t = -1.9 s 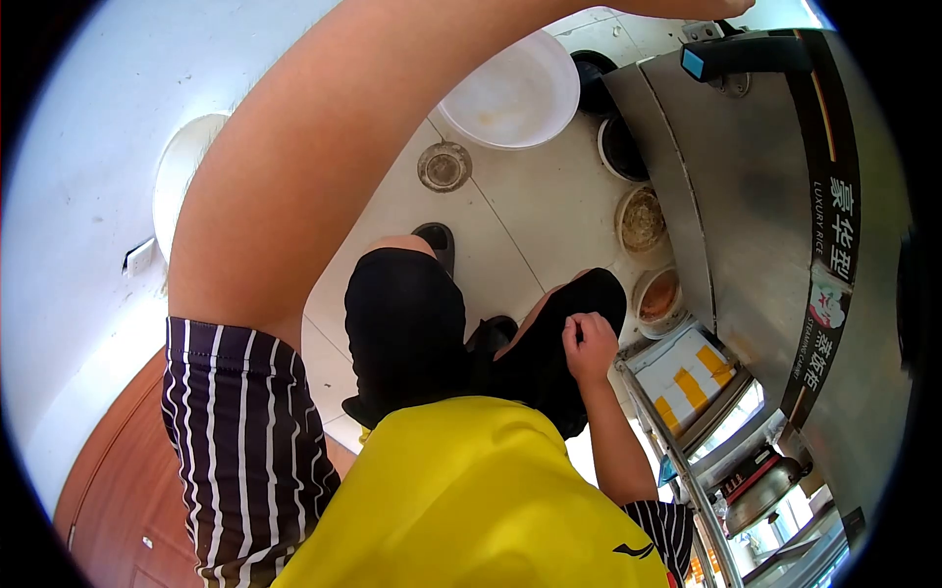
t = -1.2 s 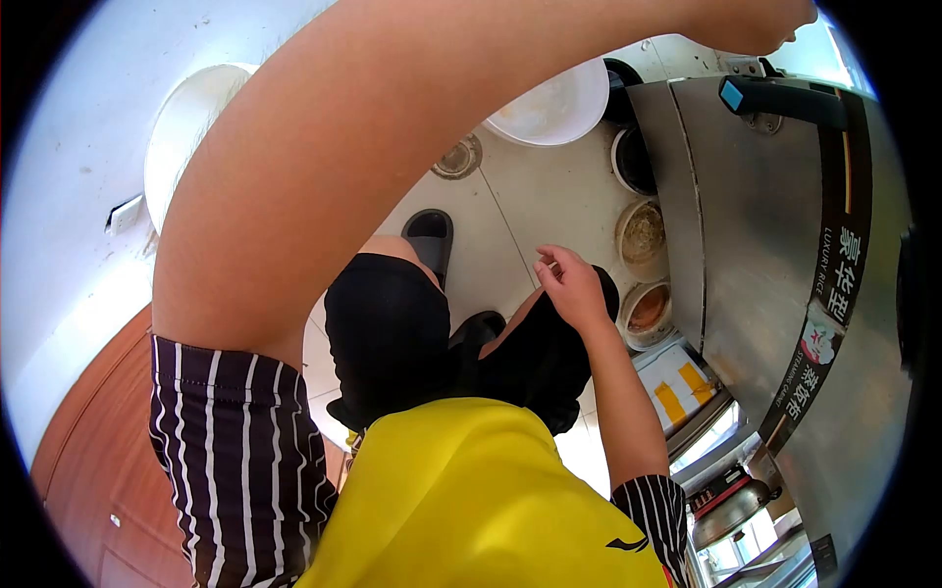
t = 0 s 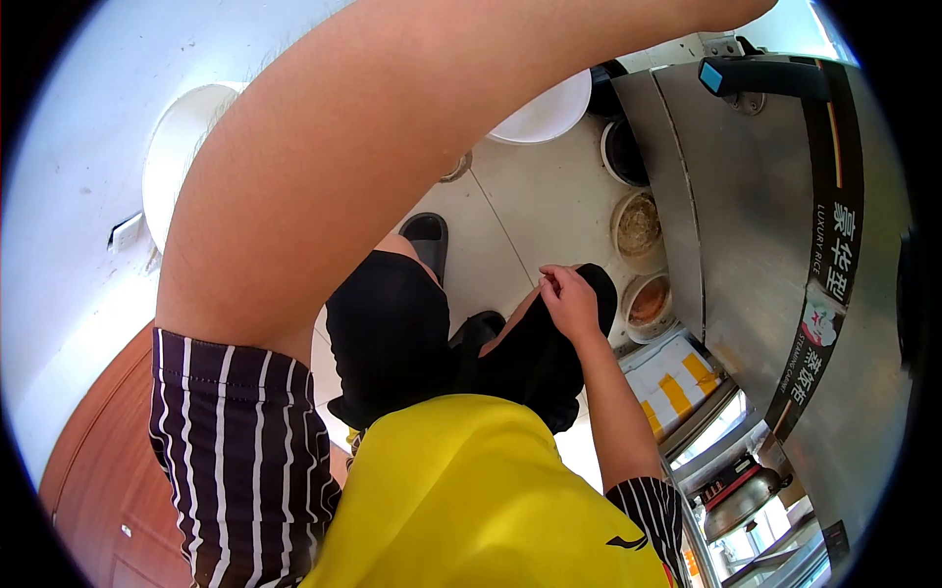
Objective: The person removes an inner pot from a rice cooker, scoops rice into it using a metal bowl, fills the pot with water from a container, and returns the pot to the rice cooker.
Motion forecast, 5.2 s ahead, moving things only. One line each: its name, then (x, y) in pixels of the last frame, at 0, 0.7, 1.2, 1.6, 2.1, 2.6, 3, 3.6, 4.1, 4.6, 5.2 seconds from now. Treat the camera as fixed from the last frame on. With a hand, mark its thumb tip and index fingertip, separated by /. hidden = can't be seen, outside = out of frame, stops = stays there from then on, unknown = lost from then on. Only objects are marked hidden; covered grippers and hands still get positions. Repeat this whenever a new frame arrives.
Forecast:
translucent plastic tub with red label: (546, 110) (546, 110) (546, 110) (553, 65) (601, 102) hidden hidden hidden hidden hidden hidden
right hand: (544, 281)/(546, 271) (543, 282)/(545, 272) (546, 167)/(548, 169) (540, 125)/(540, 130) (566, 180)/(573, 175) (716, 587)/(726, 553) unknown

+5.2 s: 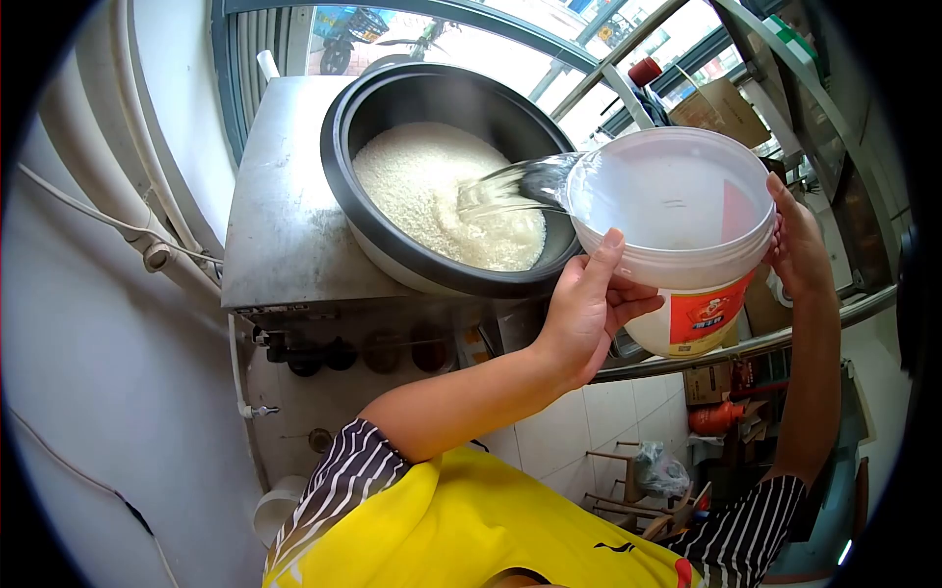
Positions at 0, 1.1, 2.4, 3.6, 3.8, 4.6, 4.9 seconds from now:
translucent plastic tub with red label: (674, 235) (659, 167) (669, 164) (642, 160) (707, 208) (341, 433) (300, 418)
left hand: (607, 231)/(634, 256) (603, 244)/(608, 261) (322, 484)/(318, 489) (325, 479)/(321, 483) (337, 489)/(332, 492) (395, 514)/(388, 512) (383, 512)/(376, 513)
right hand: (776, 174)/(765, 210) (737, 96)/(739, 133) (726, 123)/(735, 132) (685, 206)/(717, 171) (787, 263)/(769, 239) (376, 434)/(382, 431) (327, 423)/(330, 424)

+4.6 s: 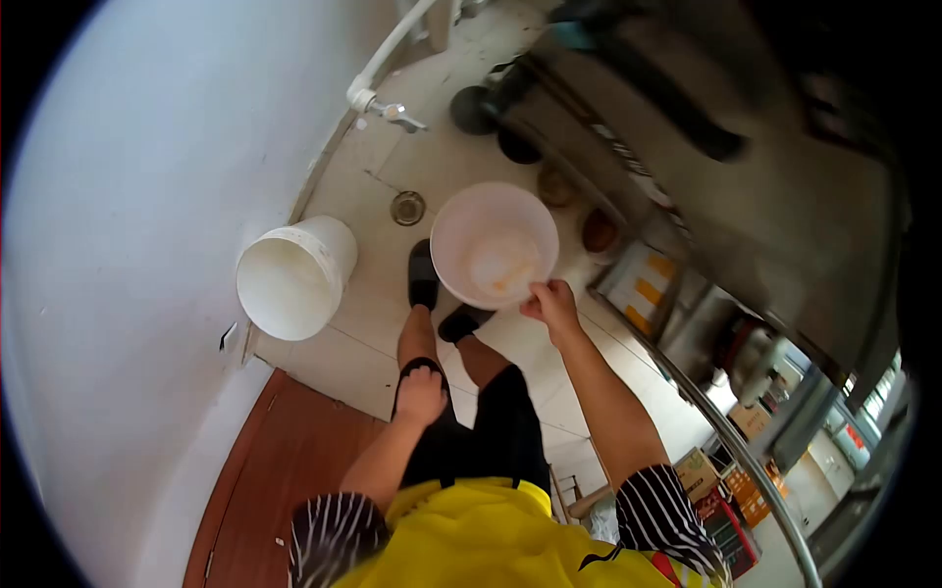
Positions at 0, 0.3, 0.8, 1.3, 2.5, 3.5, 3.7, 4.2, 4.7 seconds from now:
translucent plastic tub with red label: (495, 245) (424, 169) (420, 156) (420, 156) (420, 156) hidden hidden hidden hidden
rice cooker inner pot: hidden hidden hidden hidden hidden (659, 561) (667, 555) (691, 542) (702, 541)
left hand: (442, 391)/(434, 381) (428, 375)/(418, 370) (443, 379)/(434, 375) (759, 424)/(757, 386) unknown
right hand: (531, 285)/(535, 285) (450, 203)/(450, 206) (480, 280)/(484, 273) (780, 426)/(771, 417) unknown

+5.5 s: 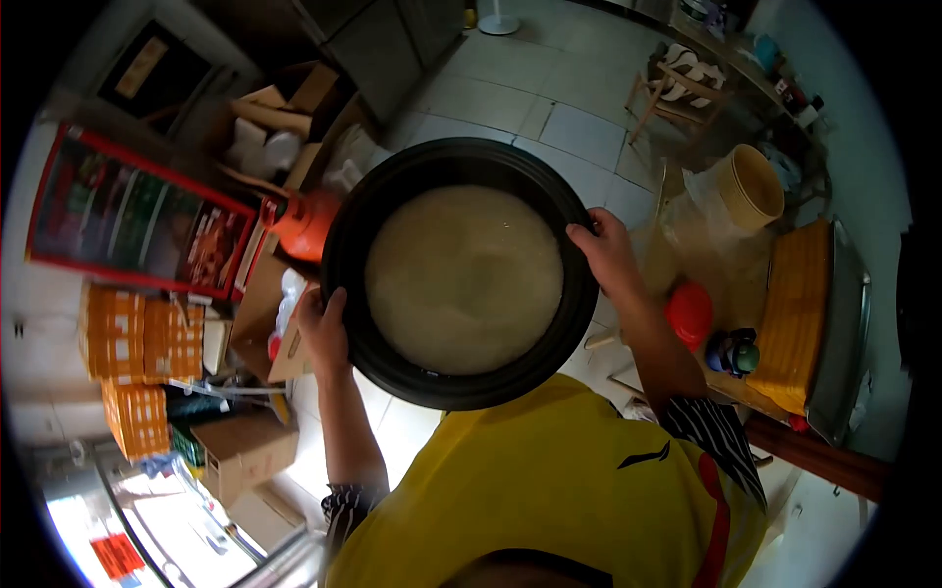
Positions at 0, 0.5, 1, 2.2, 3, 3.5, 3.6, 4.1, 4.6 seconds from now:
rice cooker inner pot: (459, 273) (529, 29) outside outside outside outside outside outside outside
left hand: (339, 288)/(337, 289) (451, 20)/(448, 23) outside outside outside outside outside outside outside
right hand: (570, 225)/(571, 224) (604, 28)/(607, 33) outside outside outside outside outside outside outside

